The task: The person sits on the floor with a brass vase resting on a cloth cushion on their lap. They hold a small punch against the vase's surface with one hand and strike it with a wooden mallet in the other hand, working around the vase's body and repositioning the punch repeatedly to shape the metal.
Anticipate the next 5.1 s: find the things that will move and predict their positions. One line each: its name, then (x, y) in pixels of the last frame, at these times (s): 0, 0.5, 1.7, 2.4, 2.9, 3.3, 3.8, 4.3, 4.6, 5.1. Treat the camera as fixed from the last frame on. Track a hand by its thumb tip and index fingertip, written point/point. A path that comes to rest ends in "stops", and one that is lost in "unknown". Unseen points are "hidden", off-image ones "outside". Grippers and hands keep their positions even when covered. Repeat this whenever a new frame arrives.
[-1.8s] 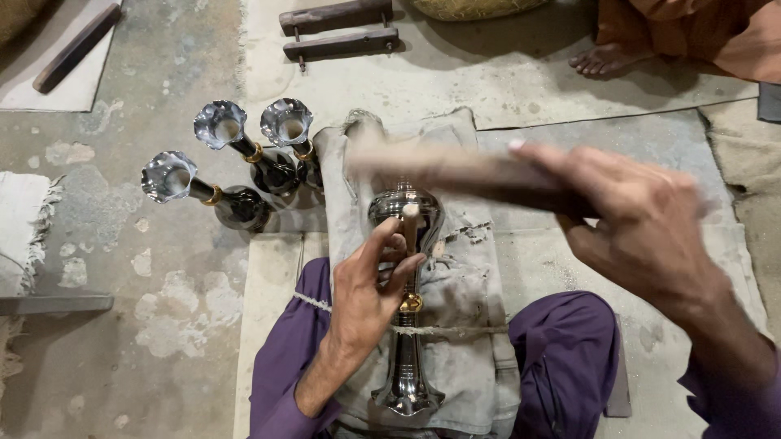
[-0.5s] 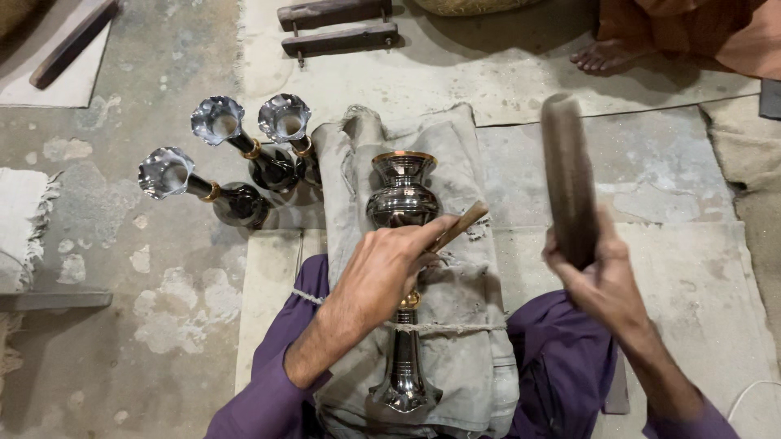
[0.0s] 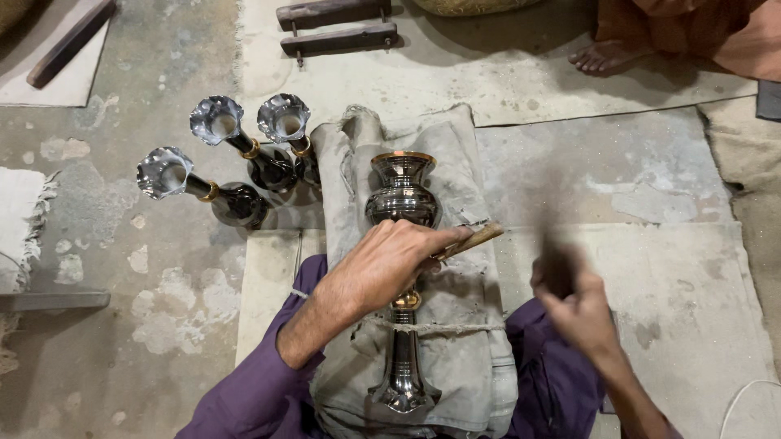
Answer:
small wooden-handled punch: (467, 243) (471, 251) (358, 304) (451, 229) (466, 240) (469, 244) (449, 233) (401, 223) (396, 225) (405, 228)
long wooden mallet: (555, 244) (538, 266) (487, 403) (554, 255) (555, 240) (540, 249) (556, 229) (537, 216) (514, 179) (535, 173)
left hand: (423, 252)/(463, 227) (434, 269)/(472, 235) (392, 319)/(360, 290) (435, 253)/(454, 210) (435, 261)/(466, 225) (431, 263)/(468, 229) (424, 263)/(444, 220) (418, 252)/(398, 205) (412, 252)/(389, 209) (414, 252)/(397, 214)
right hand: (542, 280)/(545, 256) (538, 299)/(541, 274) (447, 402)/(439, 387) (508, 308)/(518, 282) (536, 279)/(555, 247) (556, 285)/(568, 240) (569, 258)/(572, 224) (552, 243)/(533, 192) (541, 196)/(514, 155) (543, 178)/(507, 145)

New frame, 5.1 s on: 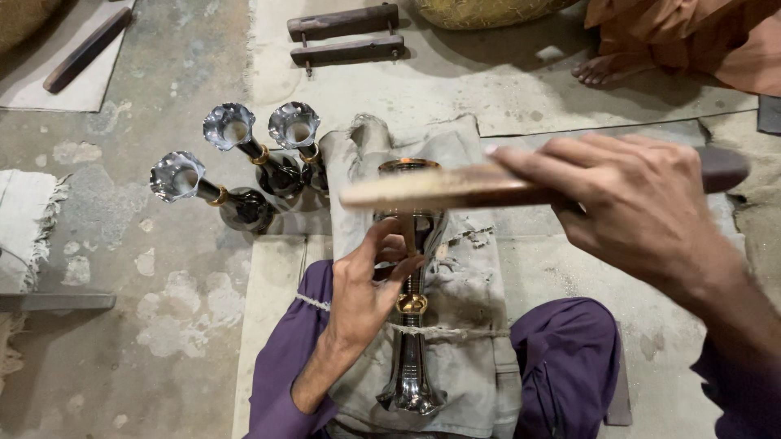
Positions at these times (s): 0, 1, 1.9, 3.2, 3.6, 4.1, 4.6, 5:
small wooden-handled punch: (409, 235) (449, 234) (473, 264) (368, 297) (431, 219) (470, 245) (467, 257) (463, 253)
long wooden mallet: (537, 183) (564, 224) (600, 278) (455, 421) (583, 292) (517, 249) (559, 271) (628, 243)
left hand: (418, 259)/(402, 221) (434, 264)/(443, 220) (441, 277)/(474, 247) (395, 317)/(372, 283) (427, 254)/(428, 203) (439, 267)/(468, 233) (435, 271)/(471, 242) (433, 273)/(463, 237)
right hand: (545, 189)/(510, 156) (574, 249)/(575, 210) (550, 293)/(566, 270) (441, 414)/(441, 401) (490, 334)/(501, 322) (540, 294)/(545, 245) (572, 290)/(592, 253) (601, 281)/(628, 231)

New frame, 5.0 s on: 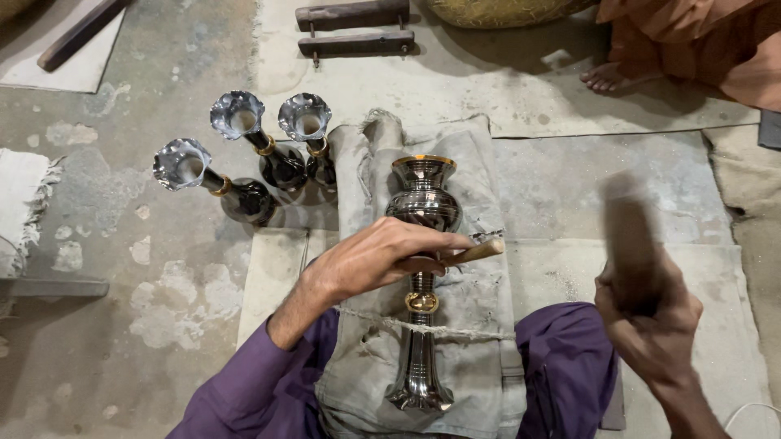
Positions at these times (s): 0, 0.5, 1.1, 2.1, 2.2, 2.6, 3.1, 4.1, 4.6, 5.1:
small wooden-handled punch: (470, 254) (463, 246) (438, 231) (398, 236) (398, 236) (404, 234) (412, 233) (467, 244) (465, 255) (466, 261)
long wooden mallet: (633, 250) (638, 230) (556, 211) (545, 166) (504, 150) (536, 152) (506, 146) (595, 237) (631, 273) (561, 270)
left hand: (439, 273)/(472, 238) (437, 272)/(463, 231) (424, 266)/(429, 222) (416, 257)/(392, 224) (419, 257)/(396, 223) (421, 258)/(403, 218) (427, 259)/(410, 215) (440, 276)/(464, 232) (434, 280)/(467, 235) (436, 284)/(473, 241)
right hand: (604, 287)/(635, 238) (596, 276)/(615, 230) (596, 237)/(575, 183) (551, 174)/(496, 143) (541, 170)/(491, 130) (563, 179)/(509, 122) (562, 190)/(528, 134) (576, 258)/(587, 221) (584, 287)/(606, 267) (592, 293)/(605, 260)

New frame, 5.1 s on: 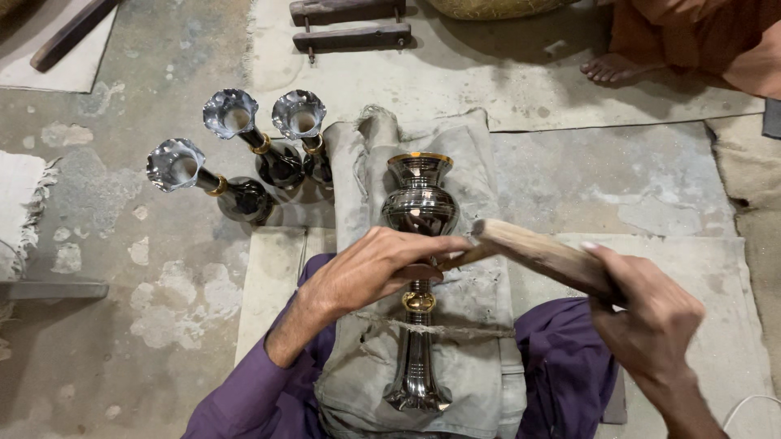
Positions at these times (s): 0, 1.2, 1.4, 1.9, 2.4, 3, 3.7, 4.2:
small wooden-handled punch: (465, 257) (367, 298) (369, 288) (440, 229) (455, 240) (448, 248) (435, 242) (416, 230)
long wooden mallet: (561, 265) (507, 412) (436, 411) (570, 263) (550, 229) (570, 237) (566, 219) (558, 184)
left hand: (435, 281)/(472, 238) (395, 316)/(364, 282) (394, 309)/(369, 272) (426, 258)/(436, 213) (429, 265)/(453, 226) (425, 270)/(444, 240) (424, 265)/(430, 227) (420, 258)/(414, 218)
right hand: (593, 287)/(606, 254) (425, 409)/(439, 384) (479, 415)/(473, 387) (529, 323)/(535, 300) (587, 274)/(587, 224) (630, 264)/(612, 207) (623, 234)/(578, 189) (604, 194)/(558, 158)

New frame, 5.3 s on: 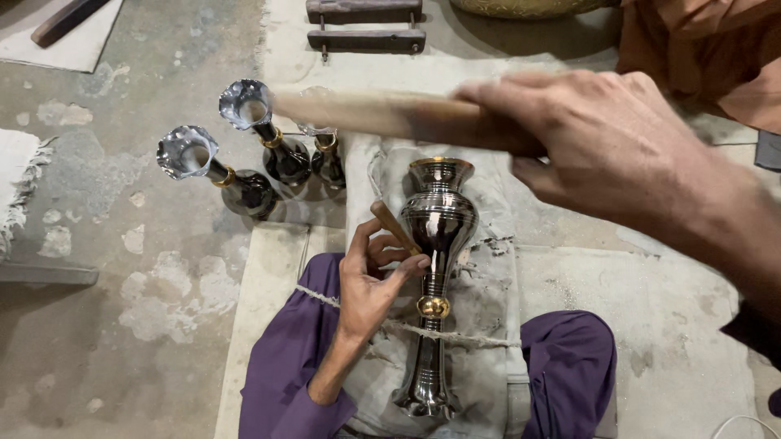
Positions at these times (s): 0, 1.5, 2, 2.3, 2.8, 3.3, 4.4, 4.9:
small wooden-handled punch: (397, 230) (457, 251) (454, 271) (448, 249) (477, 257) (469, 256) (399, 240) (395, 241)
long wooden mallet: (458, 123) (588, 221) (574, 268) (571, 265) (548, 250) (598, 266) (567, 202) (519, 186)
left hand: (417, 258)/(393, 223) (432, 273)/(453, 233) (425, 284)/(449, 254) (428, 273)/(450, 237) (437, 281)/(473, 239) (435, 280)/(467, 239) (421, 265)/(389, 223) (420, 263)/(391, 228)
right hand: (528, 143)/(469, 84) (600, 258)/(591, 197) (599, 276)/(591, 242) (597, 280)/(595, 246) (566, 295)/(571, 238) (589, 279)/(607, 241) (573, 205)/(515, 171) (532, 185)/(469, 168)

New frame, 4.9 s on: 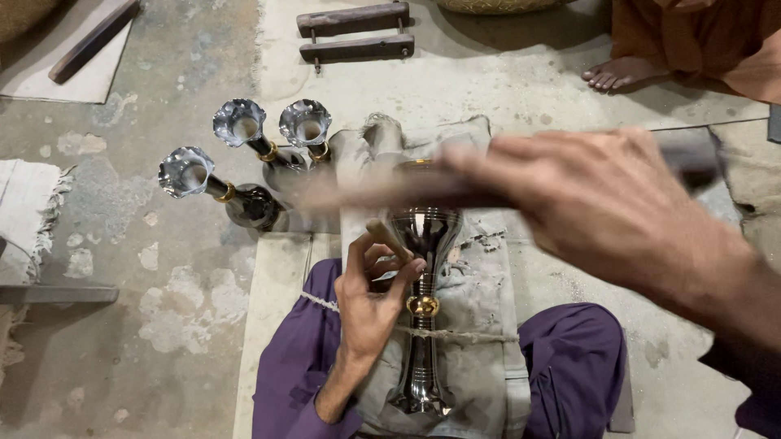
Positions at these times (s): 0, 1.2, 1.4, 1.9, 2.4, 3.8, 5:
small wooden-handled punch: (392, 243) (460, 242) (470, 248) (478, 274) (474, 246) (469, 242) (373, 252)
long wooden mallet: (506, 180) (582, 182) (597, 224) (653, 287) (536, 259) (596, 229) (538, 353)
left hand: (418, 263)/(386, 230) (441, 272)/(455, 225) (442, 278)/(464, 232) (434, 289)/(475, 258) (444, 272)/(470, 229) (441, 266)/(461, 226) (395, 275)/(365, 237)
right hand: (519, 178)/(456, 166) (570, 248)/(576, 213) (578, 261)/(585, 230) (574, 288)/(593, 272) (538, 297)/(549, 254) (557, 270)/(568, 243) (491, 381)/(508, 348)

